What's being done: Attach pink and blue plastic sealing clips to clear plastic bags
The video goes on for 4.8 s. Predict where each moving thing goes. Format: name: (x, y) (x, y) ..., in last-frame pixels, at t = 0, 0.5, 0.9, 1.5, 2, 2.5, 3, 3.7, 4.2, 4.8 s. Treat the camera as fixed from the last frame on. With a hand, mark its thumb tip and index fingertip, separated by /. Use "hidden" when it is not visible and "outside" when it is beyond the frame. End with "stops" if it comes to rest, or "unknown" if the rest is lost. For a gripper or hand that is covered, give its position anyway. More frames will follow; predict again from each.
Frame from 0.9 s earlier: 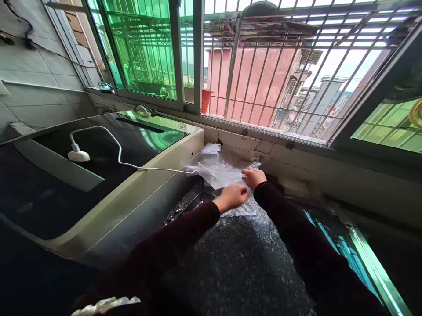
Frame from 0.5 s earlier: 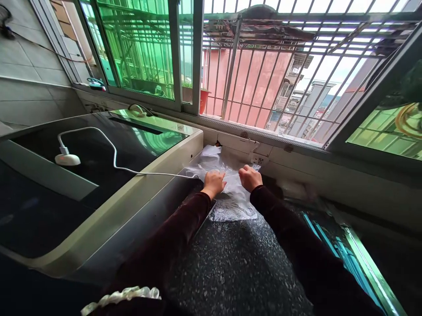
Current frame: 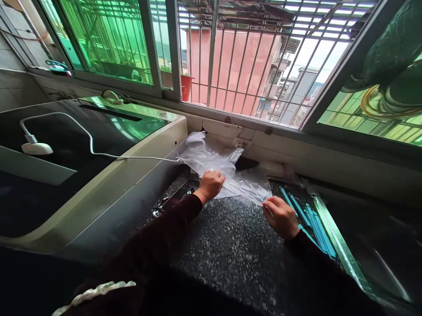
clear plastic bag: (244, 186) (250, 236) (244, 239) (243, 247) (244, 247) (240, 242) (246, 245) (249, 250) (256, 232) (241, 220)
left hand: (221, 181)/(221, 182) (226, 221)/(232, 217) (223, 221)/(225, 224) (220, 224)/(224, 228) (215, 203)/(219, 201) (217, 198)/(217, 200) (229, 236)/(233, 228) (231, 289)/(236, 294) (238, 230)/(235, 235) (219, 206)/(213, 198)
right hand: (263, 205)/(262, 208) (265, 216)/(266, 217) (271, 229)/(271, 233) (263, 226)/(263, 229) (260, 203)/(256, 202) (251, 191)/(249, 191) (288, 254)/(282, 251) (300, 286)/(302, 292) unknown

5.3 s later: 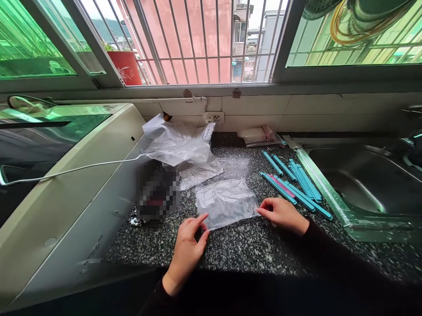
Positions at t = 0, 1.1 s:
left hand: (207, 229)/(208, 214) (235, 220)/(237, 219)

